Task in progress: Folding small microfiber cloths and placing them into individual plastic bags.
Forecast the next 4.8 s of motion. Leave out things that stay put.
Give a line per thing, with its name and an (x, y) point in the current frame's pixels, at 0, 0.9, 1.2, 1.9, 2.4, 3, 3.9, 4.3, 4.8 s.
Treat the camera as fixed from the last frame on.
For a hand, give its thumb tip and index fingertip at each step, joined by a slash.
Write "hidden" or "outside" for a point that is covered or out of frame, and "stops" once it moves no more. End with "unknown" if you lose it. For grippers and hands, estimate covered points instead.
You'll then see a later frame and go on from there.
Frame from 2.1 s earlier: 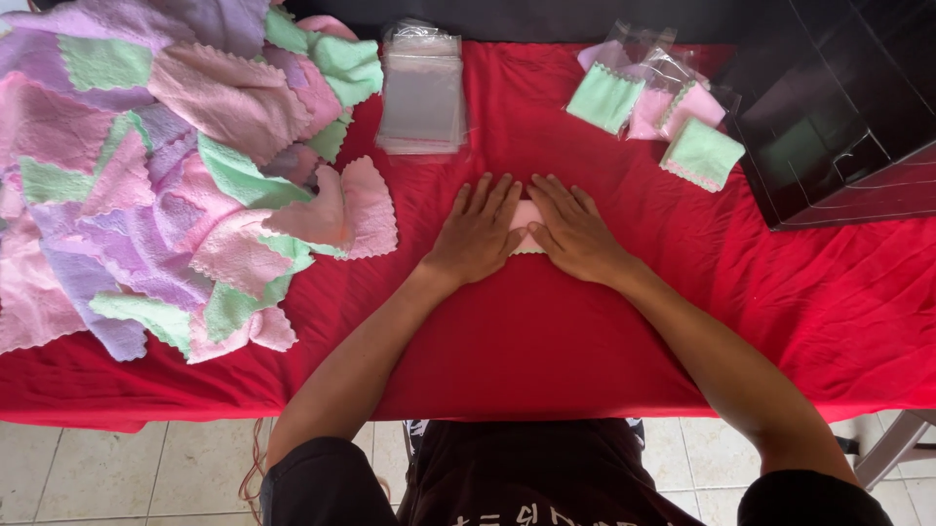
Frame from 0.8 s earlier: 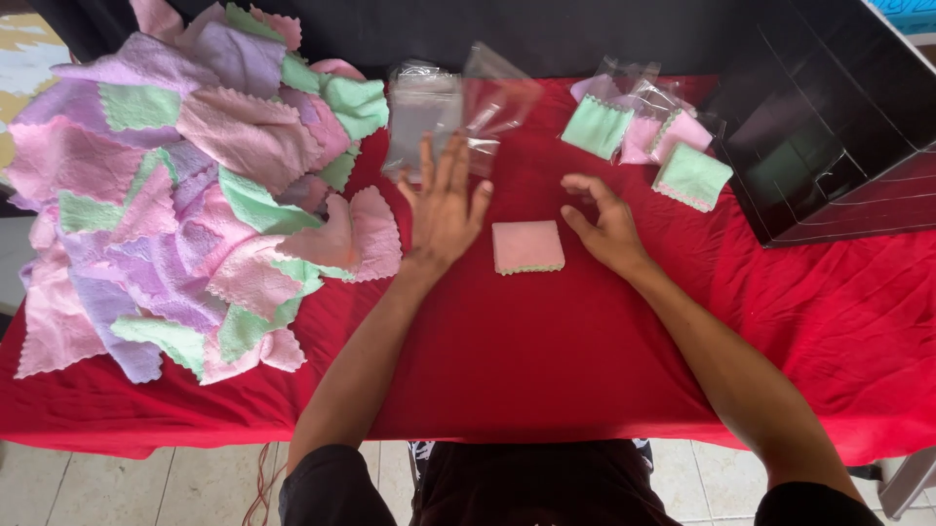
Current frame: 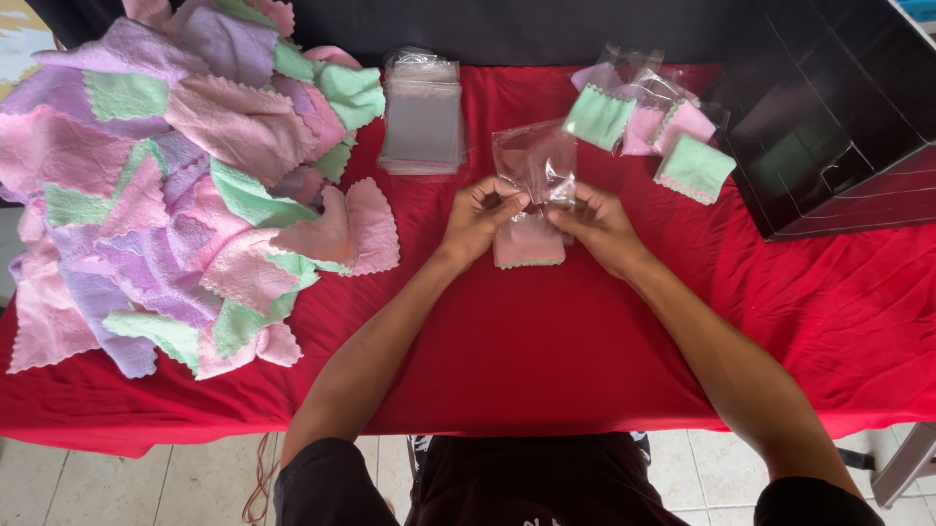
folded pink and green microfiber cloth: (528, 244) (528, 244) (528, 244) (528, 244) (528, 244) (528, 244) (528, 244) (537, 231) (578, 189)
clear plastic bag: (534, 168) (487, 160) (497, 174) (501, 176) (500, 142) (502, 156) (483, 152) (479, 147) (486, 147)
left hand: (529, 199)/(525, 194) (473, 165)/(485, 159) (456, 164)/(474, 141) (457, 167)/(485, 146) (465, 126)/(476, 112) (466, 130)/(476, 111) (454, 116)/(461, 96) (447, 113)/(451, 91) (465, 119)/(464, 88)
right hand: (544, 216)/(541, 203) (539, 227)/(511, 209) (539, 231)/(510, 207) (540, 230)/(505, 203) (541, 214)/(505, 165) (528, 220)/(487, 184) (526, 225)/(538, 212) (545, 231)/(547, 188) (585, 174)/(599, 144)

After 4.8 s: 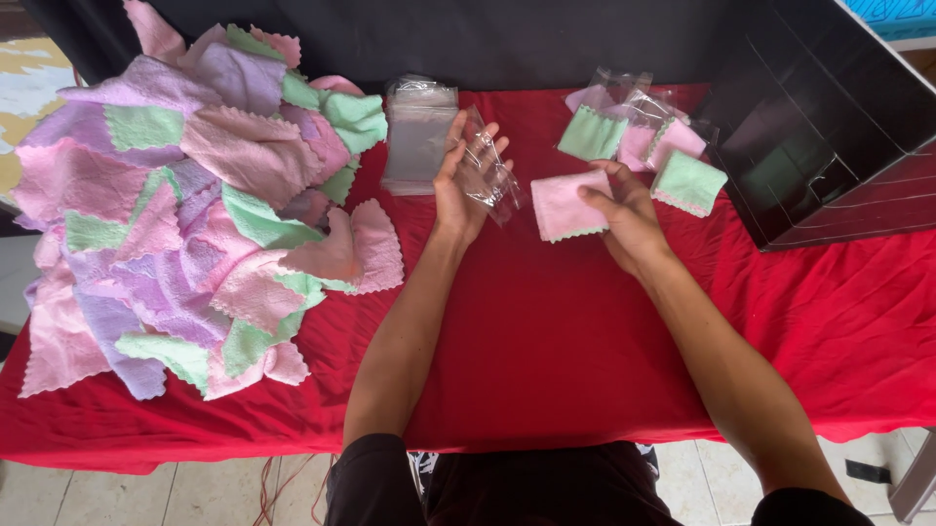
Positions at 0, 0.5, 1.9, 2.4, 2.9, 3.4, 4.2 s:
folded pink and green microfiber cloth: (570, 206) (548, 210) (557, 204) (549, 218) (545, 222) (557, 210) (551, 230)
clear plastic bag: (484, 168) (501, 156) (520, 138) (527, 150) (527, 166) (533, 144) (543, 168)
left hand: (463, 143)/(461, 113) (491, 146)/(495, 113) (542, 171)/(547, 135) (541, 169)/(556, 138) (544, 178)/(559, 142) (550, 169)/(557, 153) (567, 190)/(574, 162)
right hand: (580, 191)/(592, 163) (560, 200)/(579, 179) (567, 192)/(595, 170) (558, 205)/(589, 171) (557, 198)/(573, 171) (571, 189)/(598, 168) (552, 202)/(583, 167)

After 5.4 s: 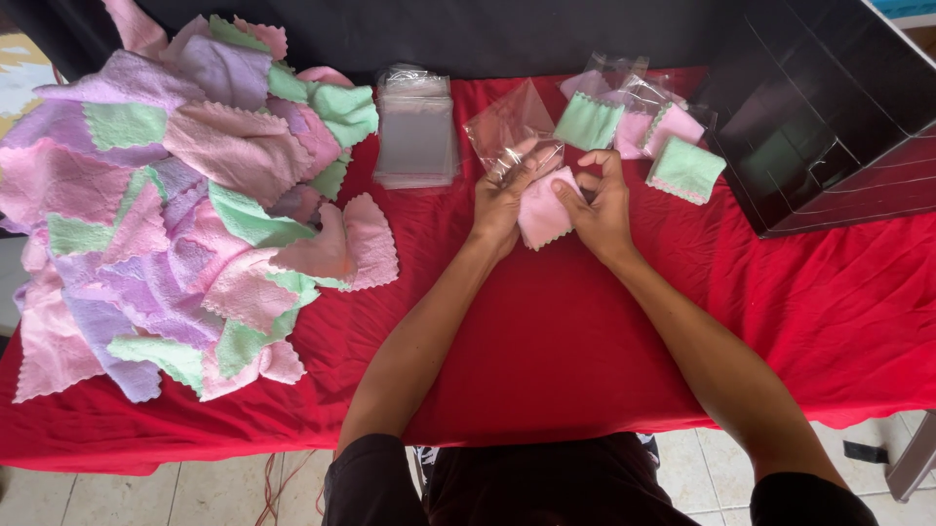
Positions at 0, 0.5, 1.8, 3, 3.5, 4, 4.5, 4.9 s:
folded pink and green microfiber cloth: (547, 209) (546, 211) (555, 200) (520, 181) (528, 183) (530, 191) (527, 194) (525, 186)
clear plastic bag: (513, 136) (512, 136) (524, 131) (500, 136) (507, 144) (510, 151) stops
left hand: (537, 158)/(537, 139) (551, 176)/(535, 140) (557, 181)/(543, 136) (469, 148)/(514, 127) (475, 148)/(525, 133) (485, 146)/(533, 135) (490, 147)/(539, 134) (494, 152)/(537, 146)
right hand: (556, 184)/(581, 166) (551, 188)/(579, 168) (574, 171)/(596, 169) (522, 229)/(508, 188) (519, 229)/(510, 179) stops

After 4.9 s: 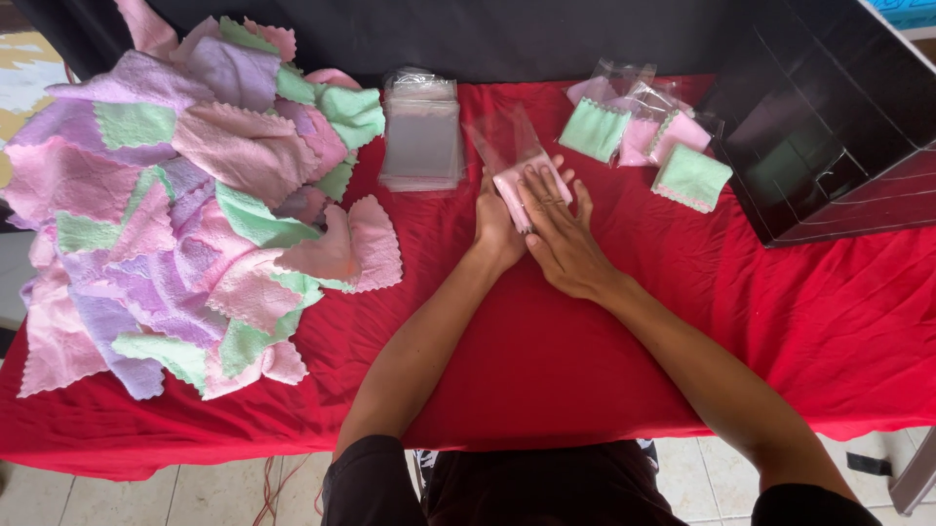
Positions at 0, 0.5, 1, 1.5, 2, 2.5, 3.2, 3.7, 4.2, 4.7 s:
folded pink and green microfiber cloth: (531, 191) (535, 186) (528, 200) (521, 193) (529, 189) (528, 192) (524, 187) (524, 191) (504, 193) (531, 164)
clear plastic bag: (518, 164) (526, 166) (518, 181) (517, 183) (528, 186) (530, 195) (527, 191) (528, 195) (513, 194) (544, 143)
left hand: (501, 157)/(544, 152) (499, 151)/(546, 146) (480, 162)/(532, 139) (476, 139)/(530, 136) (483, 157)/(528, 148) (486, 161)/(532, 149) (475, 154)/(536, 146) (473, 150)/(523, 147) (500, 154)/(504, 156) (498, 152)/(504, 150)
right hand: (528, 233)/(517, 183) (532, 230)/(515, 185) (525, 241)/(505, 197) (523, 250)/(505, 201) (529, 239)/(523, 184) (525, 240)/(516, 189) (525, 241)/(512, 194) (529, 244)/(509, 202) (549, 239)/(528, 222) (570, 206)/(551, 173)

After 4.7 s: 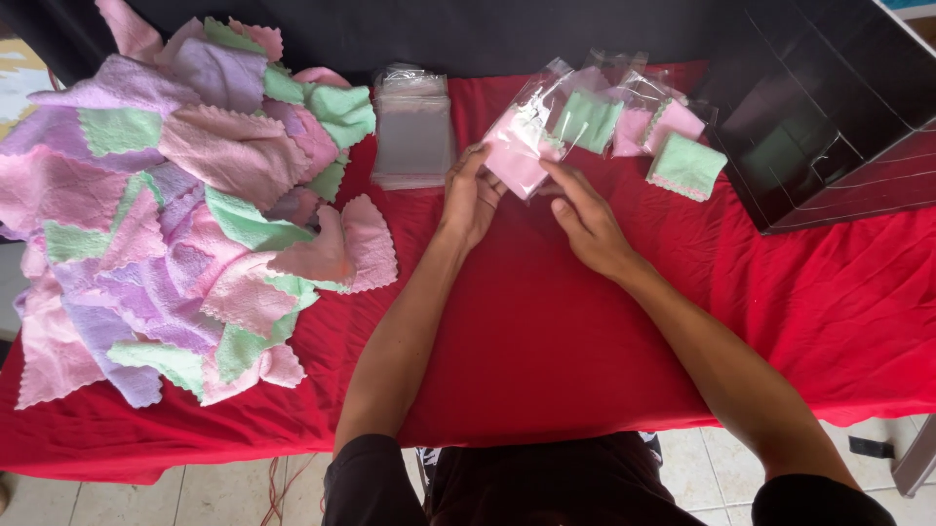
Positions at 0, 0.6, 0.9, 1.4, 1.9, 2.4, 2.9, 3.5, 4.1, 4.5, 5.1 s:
folded pink and green microfiber cloth: (521, 156) (532, 194) (545, 198) (573, 176) (605, 155) stops
clear plastic bag: (532, 134) (531, 169) (543, 171) (577, 153) (615, 138) stops
pink microfiber cloth with green back: (230, 150) (230, 150) (230, 150) (230, 150) (230, 150) (230, 150) (230, 150) (230, 150) (301, 144) (488, 236) (544, 232)
left hand: (488, 146)/(494, 143) (499, 152)/(518, 155) (521, 163)/(524, 159) (505, 165)/(517, 165) (509, 183)/(511, 188) (511, 202)/(512, 198) (512, 203)/(514, 198) (194, 119)/(118, 106) (286, 89)/(270, 85) (513, 201)/(518, 186) (499, 214)/(496, 207)
right hand: (560, 198)/(540, 164) (569, 184)/(549, 172) (585, 176)/(561, 168) (618, 156)/(598, 146) (629, 172)/(626, 155) (557, 209)/(547, 187) (557, 209)/(549, 194) (553, 206)/(543, 189) (558, 203)/(545, 186) (519, 227)/(522, 208) (610, 168)/(626, 178)

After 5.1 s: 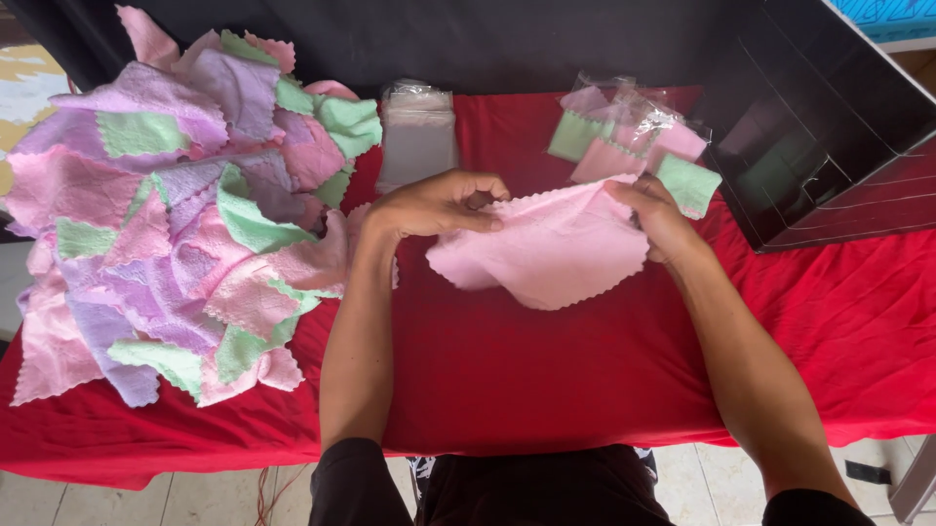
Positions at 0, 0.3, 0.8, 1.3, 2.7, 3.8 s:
pink microfiber cloth with green back: (544, 244) (534, 255) (526, 250) (527, 248) (551, 246) (547, 248)
left hand: (501, 224)/(498, 218) (456, 236)/(459, 220) (446, 222)/(436, 224) (455, 215)/(454, 211) (505, 205)/(510, 202) (509, 215)/(518, 216)
right hand: (609, 184)/(624, 194) (594, 211)/(616, 231) (525, 239)/(515, 222) (509, 273)/(485, 264) (541, 290)/(540, 271) (555, 237)/(536, 239)

